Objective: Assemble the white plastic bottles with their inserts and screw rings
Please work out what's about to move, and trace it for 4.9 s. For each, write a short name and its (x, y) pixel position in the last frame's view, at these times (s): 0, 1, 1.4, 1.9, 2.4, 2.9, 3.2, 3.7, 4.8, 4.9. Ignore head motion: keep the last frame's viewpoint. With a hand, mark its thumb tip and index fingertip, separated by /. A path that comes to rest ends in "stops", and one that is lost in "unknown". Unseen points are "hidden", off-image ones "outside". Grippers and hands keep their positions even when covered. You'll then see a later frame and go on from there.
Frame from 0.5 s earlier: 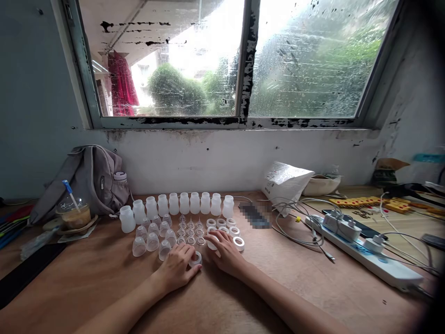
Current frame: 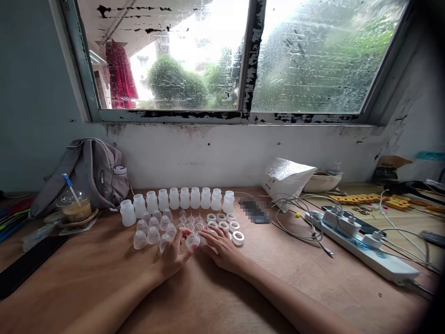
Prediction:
white plastic bottle: (127, 213) (127, 213) (127, 213) (127, 213) (127, 213) (127, 213) (129, 212) (128, 212) (192, 245) (192, 245)
white screw ring: (209, 242) (203, 251) (205, 249) (210, 250) (200, 251) (196, 247) (198, 245) (198, 245) (205, 239) (205, 240)
clear nipple insert: (193, 241) (197, 250) (203, 248) (208, 249) (200, 250) (201, 245) (204, 244) (204, 244) (211, 236) (211, 236)
left hand: (194, 245)/(192, 236) (198, 240)/(198, 246) (201, 243)/(204, 243) (202, 261)/(209, 251) (193, 253)/(198, 248) (184, 240)/(190, 235) (143, 208)/(133, 202) (135, 209)/(123, 206) (195, 254)/(197, 234) (195, 254)/(197, 233)
right hand: (206, 248)/(198, 236) (214, 255)/(202, 245) (212, 249)/(212, 247) (216, 250)/(215, 246) (205, 257)/(201, 248) (208, 245)/(206, 247) (211, 242)/(209, 245) (211, 242)/(209, 245) (218, 235)/(214, 237) (218, 235)/(214, 237)

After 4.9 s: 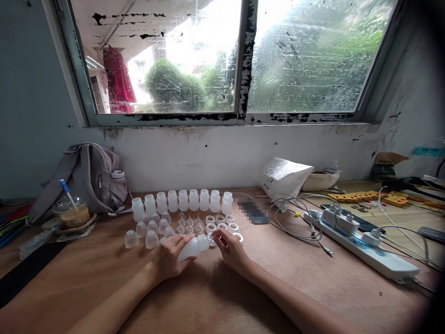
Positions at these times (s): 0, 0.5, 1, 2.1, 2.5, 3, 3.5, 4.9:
white plastic bottle: (190, 249) (192, 252) (192, 250) (201, 256) (195, 255) (199, 244) (207, 253) (215, 241)
white screw ring: (203, 242) (205, 247) (205, 248) (213, 256) (208, 249) (204, 237) (199, 241) (197, 241)
clear nipple insert: (209, 238) (210, 245) (211, 246) (214, 246) (215, 246) (208, 232) (195, 235) (190, 240)
clear dome cap: (163, 242) (163, 242) (163, 242) (163, 242) (163, 242) (163, 242) (163, 242) (183, 242)
left hand: (193, 257)/(195, 236) (194, 262)/(198, 239) (193, 262)/(197, 240) (198, 263)/(203, 246) (201, 265)/(201, 242) (194, 253)/(197, 234) (200, 261)/(200, 251) (190, 244)/(189, 234)
right hand: (216, 237)/(212, 239) (213, 242)/(215, 247) (209, 256)/(207, 241) (210, 242)/(217, 262) (207, 254)/(207, 244) (205, 253)/(204, 239) (205, 265)/(202, 234) (215, 244)/(212, 234)

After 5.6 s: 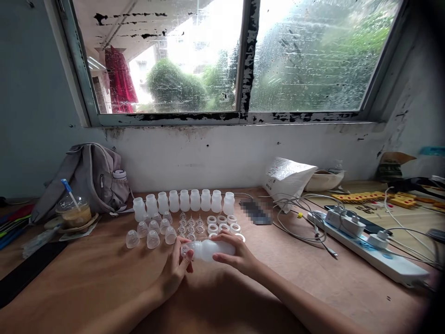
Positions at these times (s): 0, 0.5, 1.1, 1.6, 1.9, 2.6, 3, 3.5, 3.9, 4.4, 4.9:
white plastic bottle: (217, 250) (211, 252) (127, 212) (128, 219) stops
white screw ring: (198, 250) (195, 248) (122, 201) (125, 207) stops
white screw ring: (213, 239) (213, 239) (213, 239) (213, 239) (213, 239) (211, 248) (213, 234) (206, 255) (208, 257) (208, 253) (212, 254)
clear nipple insert: (191, 238) (191, 238) (191, 238) (191, 238) (191, 238) (197, 243) (207, 256) (205, 253) (207, 253) (205, 249) (209, 252)
clear dome cap: (188, 250) (188, 246) (119, 197) (123, 203) stops
left hand: (192, 250)/(192, 248) (189, 242)/(191, 241) (128, 196)/(124, 194) (129, 202)/(122, 196) (142, 205)/(140, 197) (197, 251)/(205, 245) (201, 264)/(213, 258) (195, 252)/(197, 255) (206, 248)/(206, 250) (202, 243)/(203, 242) (202, 257)/(207, 249)
right hand: (214, 257)/(211, 243) (214, 248)/(209, 244) (216, 238)/(213, 230) (216, 240)/(212, 232) (217, 239)/(214, 233) (212, 253)/(209, 241) (214, 240)/(214, 229) (209, 261)/(205, 247) (210, 263)/(207, 250) (212, 250)/(212, 249) (213, 252)/(214, 249)

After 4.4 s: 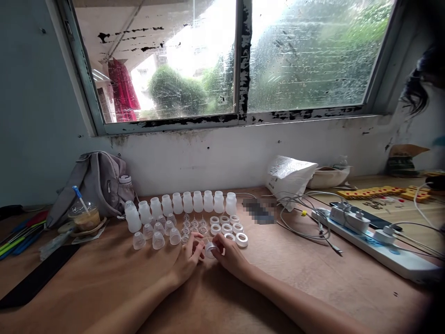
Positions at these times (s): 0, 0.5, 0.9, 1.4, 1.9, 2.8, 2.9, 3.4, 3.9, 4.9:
white plastic bottle: (145, 212) (145, 212) (145, 212) (145, 212) (145, 212) (145, 209) (145, 209) (147, 209) (187, 240) (194, 254)
white screw ring: (209, 250) (213, 251) (213, 253) (208, 252) (203, 253) (202, 249) (202, 249) (203, 248) (205, 244) (200, 251)
left hand: (204, 242)/(206, 241) (205, 255)/(210, 248) (207, 258)/(214, 249) (203, 258)/(209, 248) (196, 251)/(206, 247) (148, 203)/(147, 203) (148, 203)/(146, 203) (150, 201)/(150, 201) (189, 242)/(194, 239) (203, 268)/(200, 242)
right hand: (216, 249)/(215, 248) (216, 251)/(217, 248) (219, 252)/(214, 245) (213, 258)/(209, 249) (211, 251)/(206, 244) (213, 249)/(212, 250) (214, 249)/(212, 250) (214, 248)/(212, 249) (217, 242)/(214, 244) (212, 249)/(213, 255)

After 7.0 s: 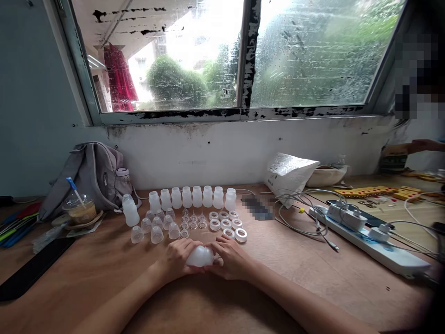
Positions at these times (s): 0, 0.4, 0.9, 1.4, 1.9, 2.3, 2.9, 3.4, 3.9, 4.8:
white plastic bottle: (197, 257) (198, 256) (208, 247) (216, 246) (219, 240) (218, 243) (220, 253) (219, 255) (188, 213) (143, 206)
white screw ring: (209, 257) (209, 254) (207, 226) (202, 231) (203, 229) (199, 235) (200, 250) (200, 251) (176, 201) (140, 197)
clear nipple insert: (216, 259) (215, 255) (207, 216) (197, 226) (197, 225) (192, 233) (192, 250) (193, 251) (170, 197) hidden
clear dome cap: (175, 231) (175, 231) (175, 231) (173, 230) (178, 223) (188, 232) (190, 249) (191, 250) (169, 196) (139, 191)
left hand: (205, 273)/(203, 247) (204, 268)/(202, 244) (203, 267)/(202, 234) (185, 236)/(189, 221) (174, 222)/(174, 215) (185, 232)/(187, 224) (197, 260)/(198, 244) (198, 260)/(198, 244) (175, 200)/(173, 194) (143, 194)/(139, 190)
right hand: (207, 269)/(206, 251) (208, 264)/(213, 256) (216, 232)/(214, 231) (211, 243)/(210, 229) (215, 234)/(213, 228) (214, 238)/(210, 232) (220, 235)/(212, 244) (219, 238)/(213, 246) (220, 232)/(215, 229) (217, 235)/(213, 236)

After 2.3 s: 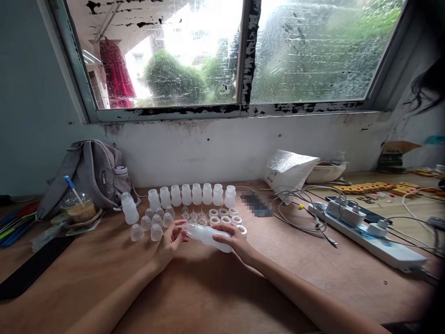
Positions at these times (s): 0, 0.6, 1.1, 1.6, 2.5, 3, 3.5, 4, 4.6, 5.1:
white plastic bottle: (218, 240) (220, 251) (219, 252) (187, 211) (142, 204) stops
white screw ring: (199, 233) (200, 248) (200, 249) (175, 199) (139, 195) stops
white screw ring: (228, 231) (228, 231) (228, 231) hidden hidden hidden (228, 232) (222, 232) (205, 251) (206, 247)
clear nipple insert: (192, 230) (192, 247) (193, 248) (169, 195) hidden hidden hidden hidden hidden hidden
clear nipple insert: (184, 231) (184, 231) (184, 231) (184, 231) (184, 231) (184, 231) (184, 231) (206, 253) (204, 250) (206, 246)
clear dome cap: (188, 230) (190, 247) (191, 248) (168, 194) (138, 190) stops
left hand: (185, 230)/(187, 222) (197, 258)/(197, 241) (198, 257)/(198, 241) (174, 197)/(172, 192) (142, 192)/(138, 188) (144, 188)/(137, 180) (190, 237)/(191, 230) (204, 261)/(213, 246) (199, 246)/(203, 243) (205, 241)/(205, 244)
right hand: (214, 236)/(210, 230) (220, 232)/(212, 241) (219, 235)/(213, 244) (220, 229)/(215, 226) (217, 232)/(213, 233) (218, 231)/(214, 231) (227, 224)/(231, 223) (221, 234)/(224, 228) (209, 259)/(205, 247) (210, 258)/(205, 243)

